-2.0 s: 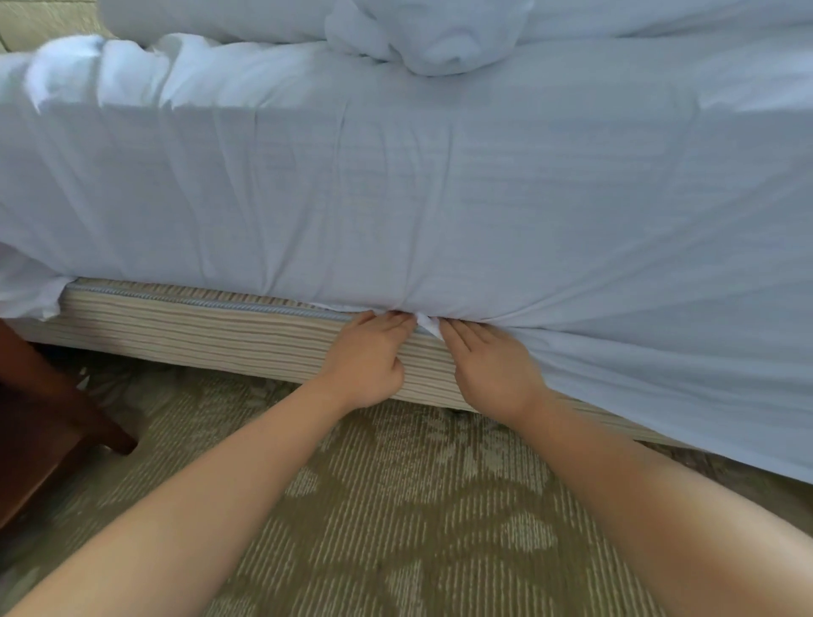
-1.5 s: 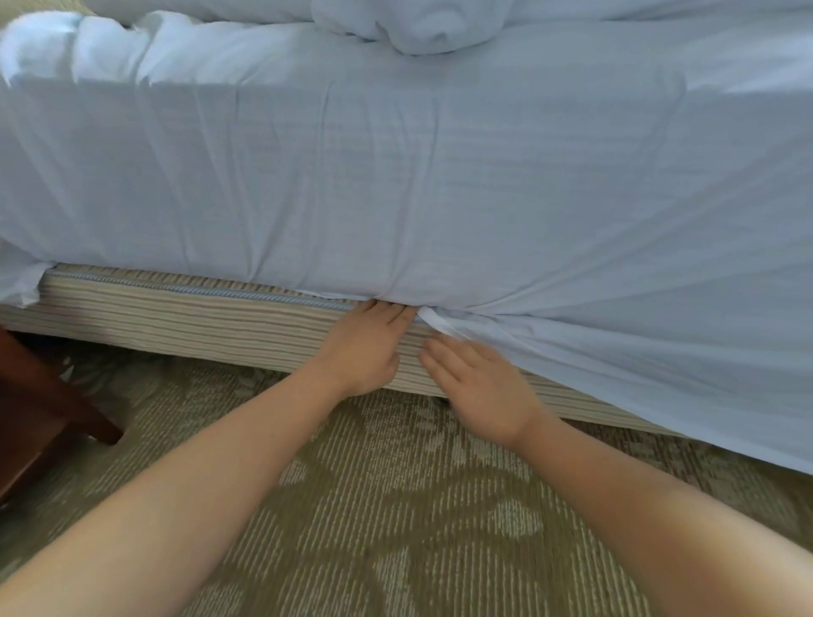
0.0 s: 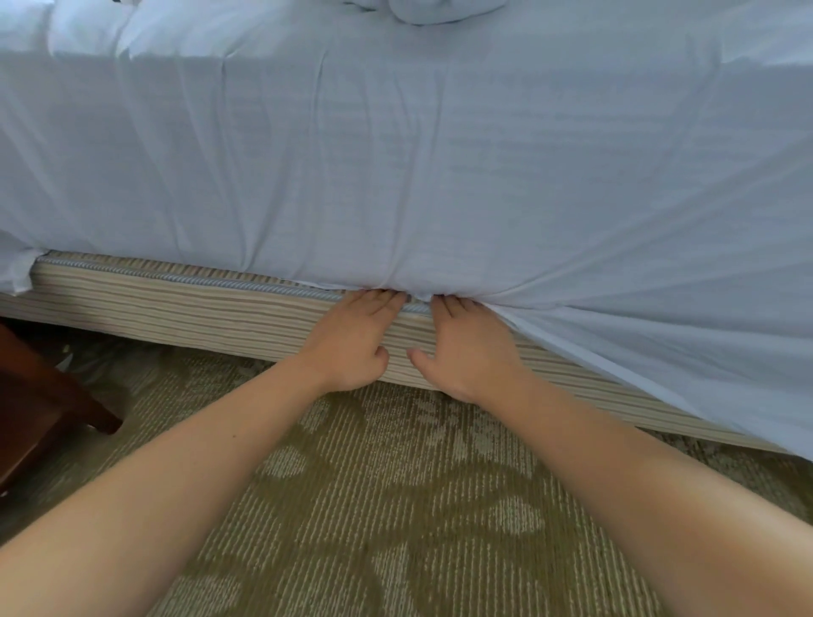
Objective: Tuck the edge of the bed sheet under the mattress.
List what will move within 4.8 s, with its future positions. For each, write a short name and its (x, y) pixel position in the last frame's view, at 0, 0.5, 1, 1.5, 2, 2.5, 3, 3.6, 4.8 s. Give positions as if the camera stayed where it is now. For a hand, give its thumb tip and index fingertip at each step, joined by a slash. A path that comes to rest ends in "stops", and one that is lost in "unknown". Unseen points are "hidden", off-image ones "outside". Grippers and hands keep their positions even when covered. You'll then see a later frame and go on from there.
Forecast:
white bed sheet: (432, 178) (410, 180) (427, 180) (473, 179) (567, 186) (642, 180) (680, 179) (714, 186) (684, 186)
left hand: (385, 339)/(406, 283) (378, 330)/(369, 273) (415, 344)/(433, 290) (421, 343)/(444, 301) (515, 339)/(517, 318) (557, 328)/(572, 315) (612, 377)/(615, 315) (684, 400)/(678, 313) (634, 348)/(608, 342)
right hand: (409, 342)/(432, 288) (412, 328)/(420, 288) (479, 358)/(473, 325) (494, 329)/(494, 298) (607, 365)/(582, 330) (668, 376)/(655, 344) (733, 380)/(719, 367) (761, 353)/(719, 320) (705, 385)/(665, 326)

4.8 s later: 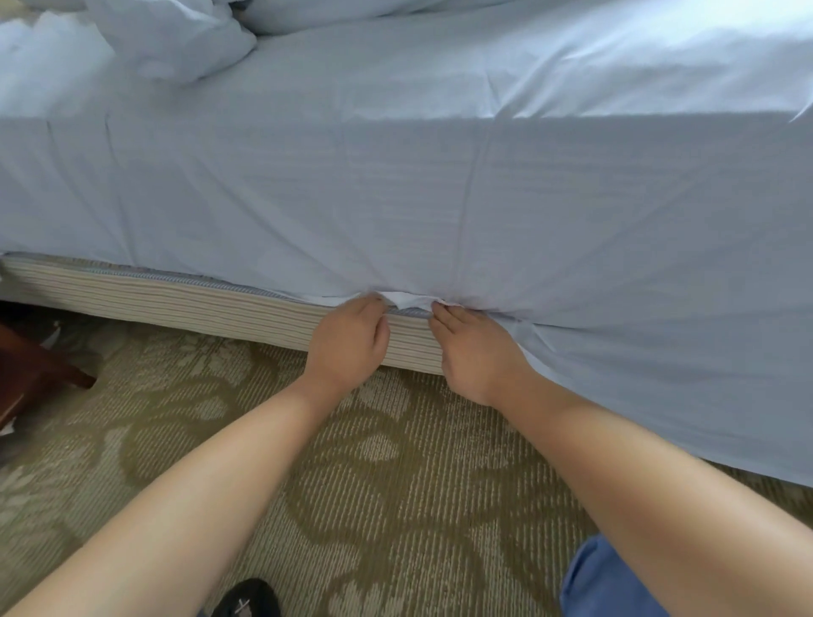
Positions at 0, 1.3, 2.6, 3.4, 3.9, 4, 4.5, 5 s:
white bed sheet: (426, 191) (395, 186) (433, 189) (487, 191) (504, 195) (507, 192) (507, 192) (529, 192)
left hand: (383, 321)/(384, 316) (380, 331)/(381, 278) (420, 350)/(440, 291) (485, 369)/(491, 303) (497, 376)/(507, 304) (501, 370)/(510, 298) (490, 362)/(511, 306) (504, 357)/(525, 302)
right hand: (442, 348)/(424, 303) (392, 331)/(397, 285) (523, 350)/(505, 309) (569, 376)/(554, 356) (568, 408)/(547, 353) (549, 389)/(539, 333) (532, 356)/(523, 302) (570, 356)/(566, 305)

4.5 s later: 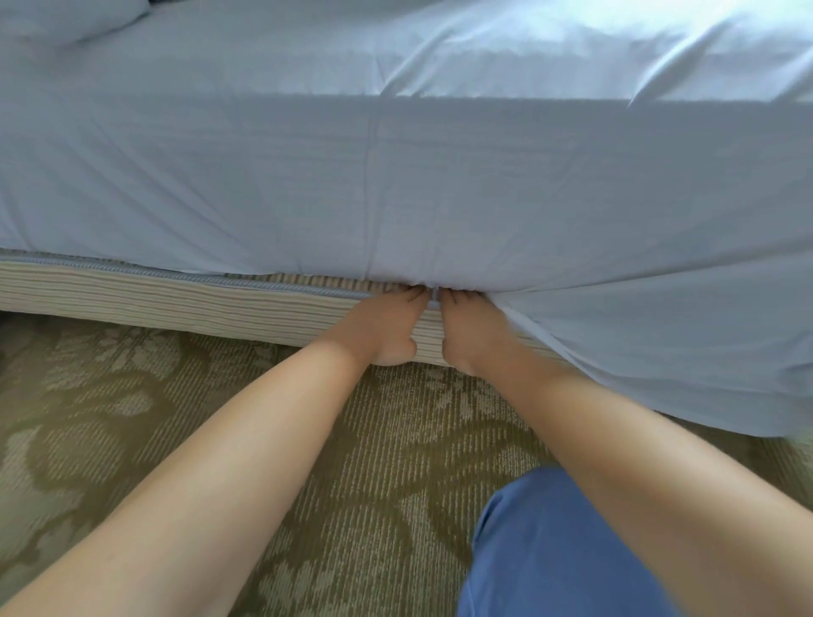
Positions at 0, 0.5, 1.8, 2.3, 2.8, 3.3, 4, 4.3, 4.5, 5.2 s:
white bed sheet: (419, 172) (441, 172) (534, 171) (578, 172) (592, 178) (655, 161) (735, 160) (748, 163) (717, 161) (692, 162)
left hand: (408, 336)/(429, 282) (421, 331)/(442, 278) (491, 305)/(497, 296) (524, 315)/(530, 309) (557, 301)/(557, 311) (588, 328)/(600, 319) (639, 314)/(642, 300) (602, 347)/(625, 329) (633, 315)/(626, 316) (656, 351)/(640, 308)
right hand: (447, 329)/(440, 278) (481, 328)/(479, 281) (553, 334)/(545, 292) (593, 348)/(571, 288) (619, 359)/(621, 319) (709, 363)/(705, 351) (736, 385)/(722, 359) (792, 335)/(764, 348) (753, 366)/(730, 344) (702, 348)/(694, 301)

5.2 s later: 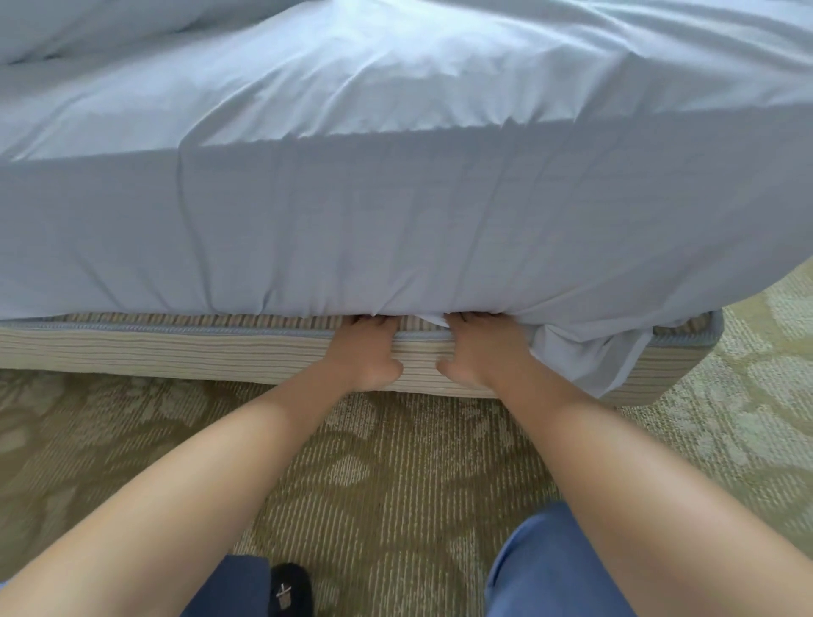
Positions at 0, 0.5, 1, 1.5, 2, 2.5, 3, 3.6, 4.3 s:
white bed sheet: (400, 178) (390, 173) (374, 176) (388, 172) (405, 157) (407, 162) (424, 149) (430, 155) (433, 149)
left hand: (396, 358)/(396, 317) (414, 373)/(431, 316) (417, 374)/(441, 308) (414, 362)/(442, 306) (421, 371)/(448, 315) (488, 351)/(516, 316) (484, 317)/(473, 318) (507, 365)/(514, 311) (477, 375)/(473, 340)
right hand: (435, 352)/(442, 306) (522, 419)/(498, 363) (476, 359)/(478, 335) (483, 345)/(471, 316) (542, 316)/(535, 334) (562, 328)/(577, 329) (558, 361)/(543, 330) (507, 358)/(526, 312) (566, 387)/(540, 342)

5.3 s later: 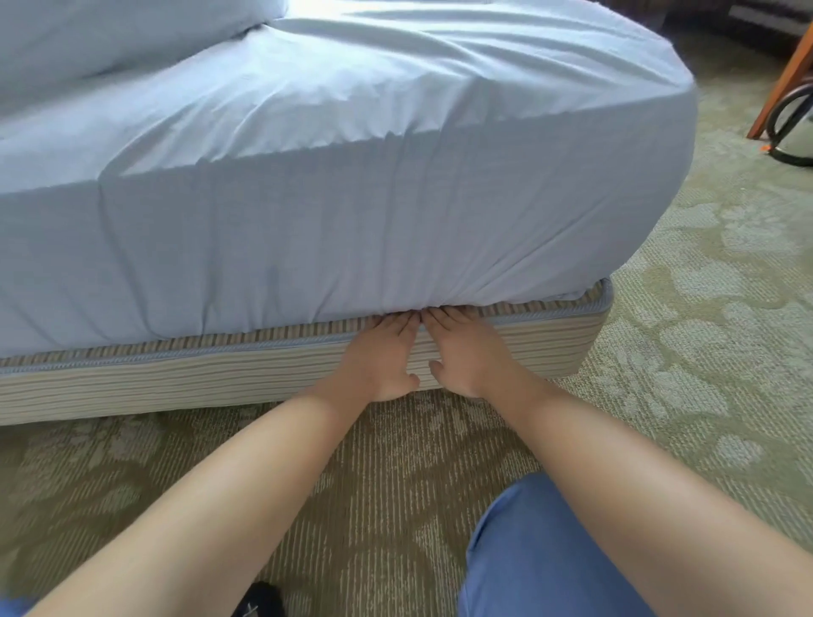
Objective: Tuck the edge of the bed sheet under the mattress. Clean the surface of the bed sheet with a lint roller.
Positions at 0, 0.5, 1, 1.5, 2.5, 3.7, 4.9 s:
white bed sheet: (356, 172) (355, 177) (324, 181) stops
left hand: (420, 367)/(418, 300) (364, 349)/(383, 350) (319, 239)/(329, 238) (239, 62)/(258, 100) unknown
right hand: (429, 355)/(421, 300) (417, 333)/(419, 320) (423, 213)/(407, 182) (372, 28)/(379, 47) unknown

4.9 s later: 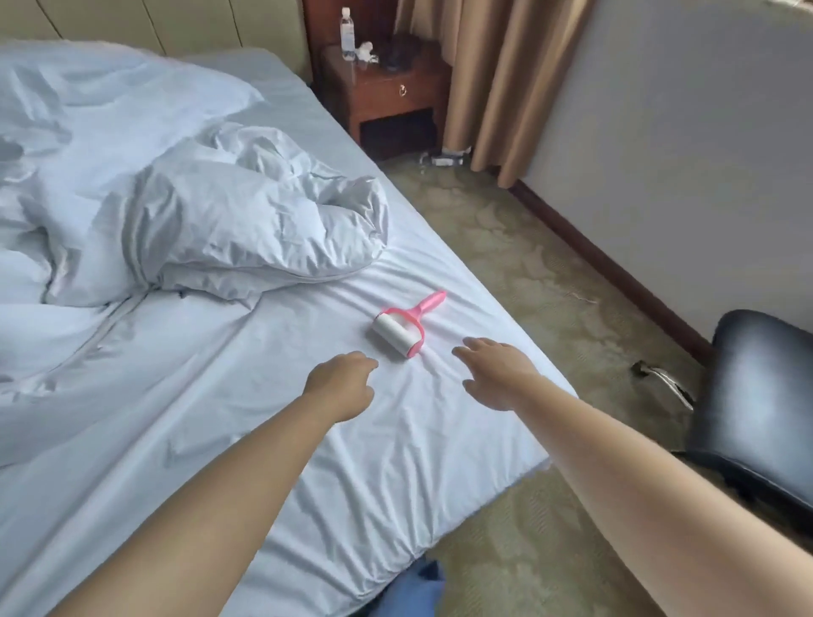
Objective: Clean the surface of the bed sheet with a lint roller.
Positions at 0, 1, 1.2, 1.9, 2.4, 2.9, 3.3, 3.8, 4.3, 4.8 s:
pink lint roller: (406, 324) (409, 326) (416, 329) (415, 383) (376, 359) (351, 341) (348, 336) (331, 393) (262, 418) (231, 424)
left hand: (363, 378)/(375, 355) (380, 378)/(381, 363) (383, 395)/(384, 380) (366, 438)/(368, 421) (342, 414)/(346, 401) (332, 396)/(332, 381) (319, 421)/(320, 412) (288, 468)/(286, 459) (244, 503)/(239, 505) (226, 488)/(211, 494)
right hand: (463, 372)/(453, 347) (429, 309)/(418, 307) (432, 323)/(431, 315) (426, 384)/(439, 387) (393, 360)/(395, 358) (369, 338)/(371, 341) (360, 330)/(370, 329) (343, 385)/(347, 377) (272, 407)/(272, 394) (242, 414)/(245, 398)

